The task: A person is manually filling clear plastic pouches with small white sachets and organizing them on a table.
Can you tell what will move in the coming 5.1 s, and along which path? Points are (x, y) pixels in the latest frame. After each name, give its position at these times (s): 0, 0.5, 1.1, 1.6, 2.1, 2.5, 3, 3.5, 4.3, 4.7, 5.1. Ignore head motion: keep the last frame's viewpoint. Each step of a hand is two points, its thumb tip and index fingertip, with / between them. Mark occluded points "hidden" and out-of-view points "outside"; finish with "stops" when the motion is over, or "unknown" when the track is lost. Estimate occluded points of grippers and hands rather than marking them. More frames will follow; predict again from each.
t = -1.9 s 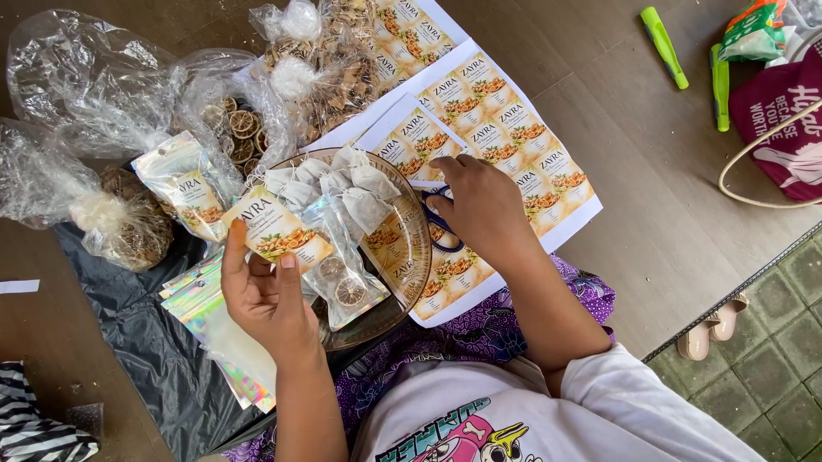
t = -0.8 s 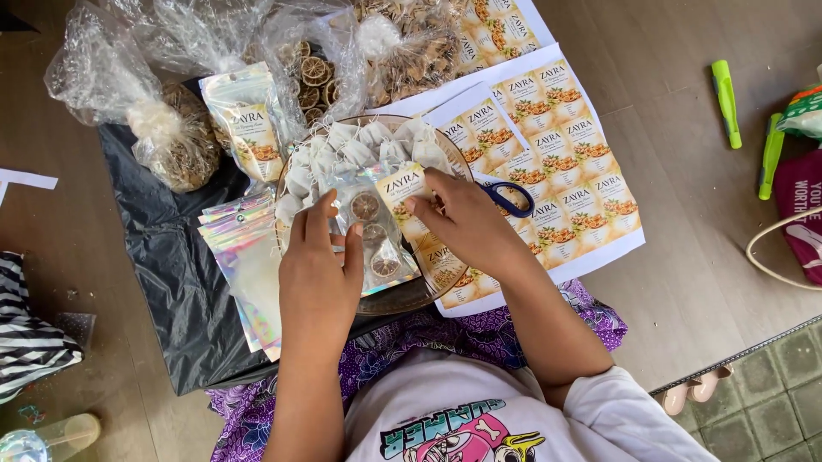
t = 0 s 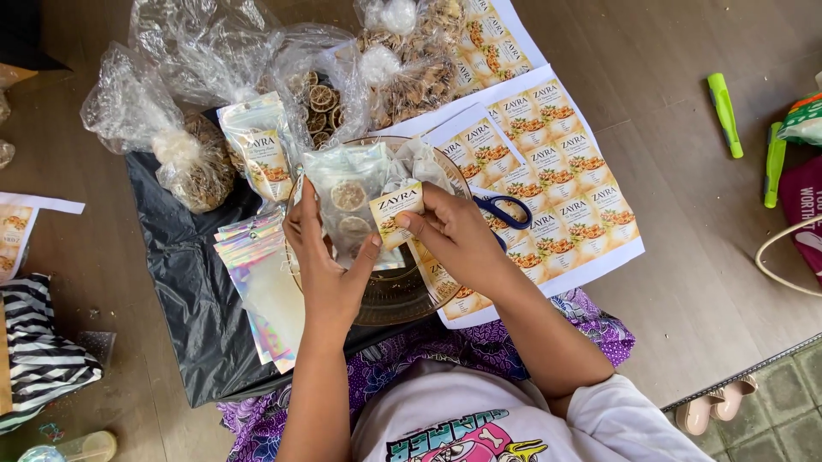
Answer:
cut-out ZAYRA paper label: (401, 216) (392, 204) (377, 212) (386, 203) (380, 232) (383, 233) (396, 130) (374, 157) (397, 138) (373, 188) (362, 214)
clear pouch with dried citrus slices and sachets: (352, 208) (340, 202) (357, 211) (370, 243) (371, 249) (368, 256) (364, 246) (368, 249) (373, 237) (391, 236) (391, 236)
left hand: (375, 235)/(297, 179) (369, 223)/(283, 173) (387, 230)/(322, 176) (332, 220)/(403, 213) (337, 221)/(388, 219) (336, 222)/(381, 213) (334, 221)/(377, 212) (337, 228)/(379, 216) (355, 224)/(343, 215) (366, 219)/(339, 180) (357, 223)/(349, 212)
right hand: (406, 216)/(401, 215) (395, 197)/(388, 195) (382, 197)/(379, 195) (385, 184)/(386, 180) (367, 223)/(372, 213) (375, 229)/(373, 218) (403, 124)/(407, 109) (379, 150)/(392, 141) (398, 128)/(401, 120) (371, 179)/(370, 154) (362, 209)/(361, 177)

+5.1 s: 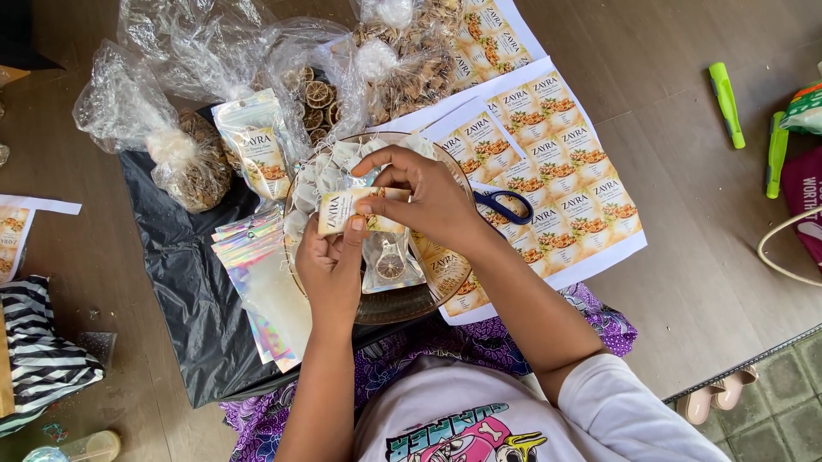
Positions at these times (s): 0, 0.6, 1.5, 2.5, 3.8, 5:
cut-out ZAYRA paper label: (361, 210) (360, 214) (359, 214) (300, 212) (308, 212) (310, 203)
blue-handled scissors: (488, 203) (495, 203) (501, 171) (390, 234) (384, 240) (387, 233)
left hand: (356, 219)/(348, 209) (355, 219)/(346, 211) (354, 220)/(346, 210) (317, 221)/(305, 208) (325, 220)/(305, 207) (355, 205)/(327, 181)
right hand: (361, 206)/(359, 173) (490, 229)/(492, 194) (486, 207)/(491, 170) (388, 276)/(382, 227) (393, 280)/(382, 237) (386, 263)/(379, 234)

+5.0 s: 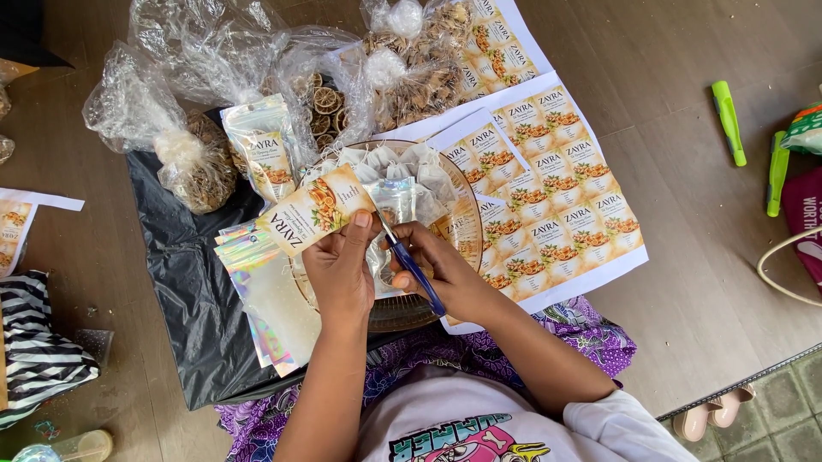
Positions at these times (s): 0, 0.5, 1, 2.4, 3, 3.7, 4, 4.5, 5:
cut-out ZAYRA paper label: (317, 210) (316, 213) (315, 213) (312, 220) (312, 217) (305, 226) (311, 224) (308, 228) (332, 221)
blue-handled scissors: (396, 245) (394, 246) (393, 245) (390, 249) (390, 248) (457, 249) (511, 204) (498, 222) (494, 227)
left hand: (362, 213)/(334, 189) (365, 210)/(336, 194) (363, 208)/(336, 198) (362, 221)/(338, 195) (360, 220)/(337, 192) (350, 230)/(322, 200) (355, 229)/(328, 196) (351, 237)/(334, 211) (373, 233)/(352, 206)
right hand: (391, 273)/(384, 243) (392, 272)/(385, 247) (389, 274)/(383, 250) (388, 279)/(382, 258) (387, 281)/(384, 259) (444, 267)/(446, 234) (509, 232)/(519, 205) (494, 255)/(511, 220) (496, 253)/(497, 223)

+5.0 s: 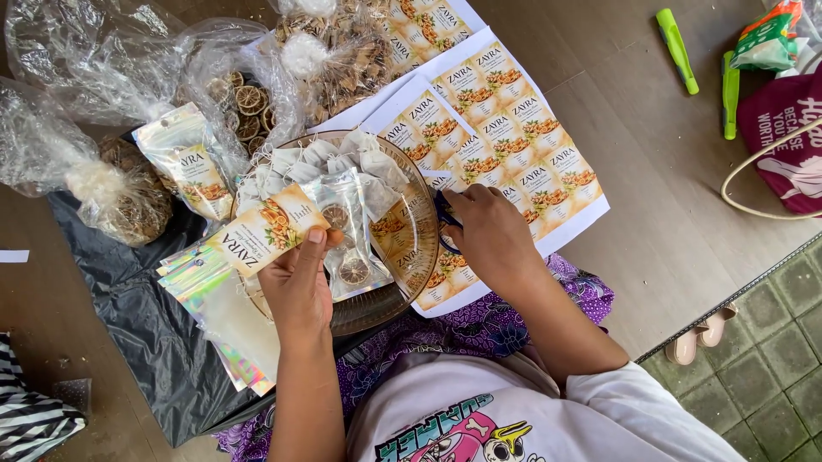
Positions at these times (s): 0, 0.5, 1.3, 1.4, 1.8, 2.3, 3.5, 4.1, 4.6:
cut-out ZAYRA paper label: (271, 230) (318, 226) (367, 210) (361, 213) (355, 217) (346, 128) (345, 178) (349, 156) (359, 138)
clear pouch with dried citrus slices and sachets: (343, 237) (343, 237) (343, 237) (332, 241) (307, 225) (310, 211) (316, 222) (310, 212) (268, 214)
blue-handled scissors: (441, 205) (422, 222) stops
left hand: (318, 234)/(291, 209) (354, 241)/(343, 217) (333, 255)/(281, 222) (345, 252)/(282, 216) (348, 240)/(271, 206) (336, 244)/(281, 207) (336, 251)/(293, 204) (326, 236)/(251, 192) (241, 234)/(200, 211)
right hand: (452, 230)/(448, 199) (366, 220)/(356, 170) (366, 180)/(371, 198) (365, 188)/(366, 204) (357, 183)/(347, 198) (356, 129)/(377, 116) (330, 202)/(328, 186) (339, 168)/(340, 176) (365, 173)/(373, 152)

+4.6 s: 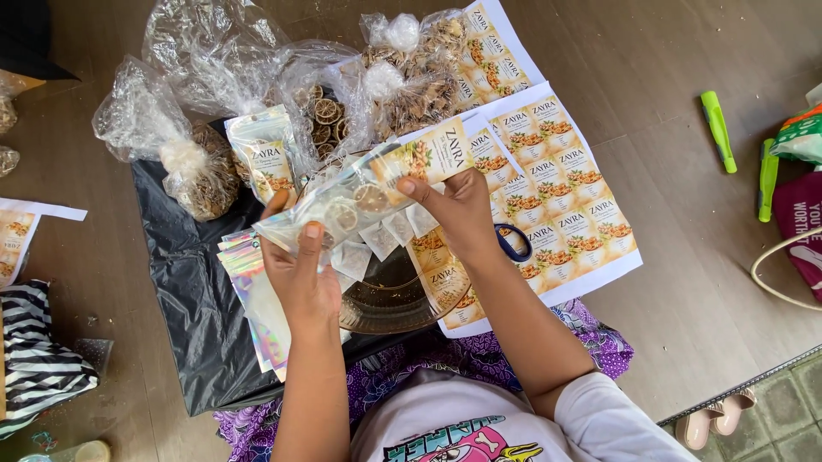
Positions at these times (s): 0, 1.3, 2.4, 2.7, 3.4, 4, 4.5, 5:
cut-out ZAYRA paper label: (421, 159) (421, 205) (399, 216) (408, 206) (394, 210) (385, 212) stops
clear pouch with dried citrus slices and sachets: (337, 210) (359, 218) (371, 218) (381, 213) (371, 214) stops
left hand: (311, 223)/(278, 197) (355, 239)/(319, 210) (354, 235)/(318, 207) (367, 235)/(330, 202) (365, 234)/(317, 203) (304, 241)/(313, 214) (361, 232)/(327, 202) (353, 232)/(325, 208)
right hand: (421, 191)/(431, 174) (421, 221)/(431, 216) (438, 218)/(434, 230) (425, 215)/(437, 216) (425, 210)/(438, 204) (428, 200)/(425, 200) (418, 212)/(425, 199) (409, 209)/(432, 200)

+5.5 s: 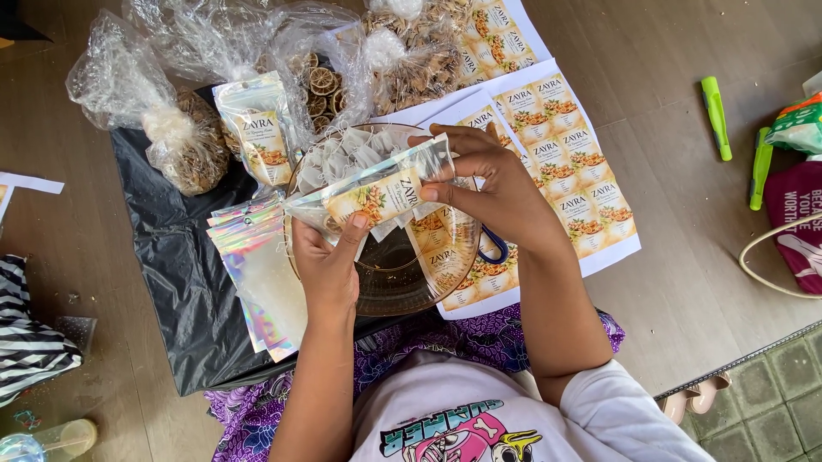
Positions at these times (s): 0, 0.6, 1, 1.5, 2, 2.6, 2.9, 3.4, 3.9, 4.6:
cut-out ZAYRA paper label: (375, 200) (426, 212) (391, 229) (380, 231) (383, 240) (374, 240) (373, 238) (385, 242) (382, 238) (377, 233)
clear pouch with dried citrus slices and sachets: (371, 193) (427, 200) (392, 218) (378, 215) (381, 226) (373, 220) (373, 219) (386, 223) (381, 219) (377, 220)
left hand: (357, 214)/(319, 185) (395, 249)/(387, 204) (358, 189)/(372, 173) (352, 199)/(353, 176) (359, 206)/(357, 180) (345, 213)/(342, 187) (345, 212)/(344, 186) (357, 215)/(356, 192) (357, 206)/(358, 184) (341, 208)/(343, 191)
right hand: (422, 191)/(423, 188) (445, 166)/(437, 155) (410, 180)/(394, 172) (388, 159)/(378, 175) (391, 195)/(384, 192) (380, 171)/(382, 169) (382, 160)/(382, 160) (380, 164)/(380, 162) (391, 166)/(376, 163) (371, 200)/(362, 179)

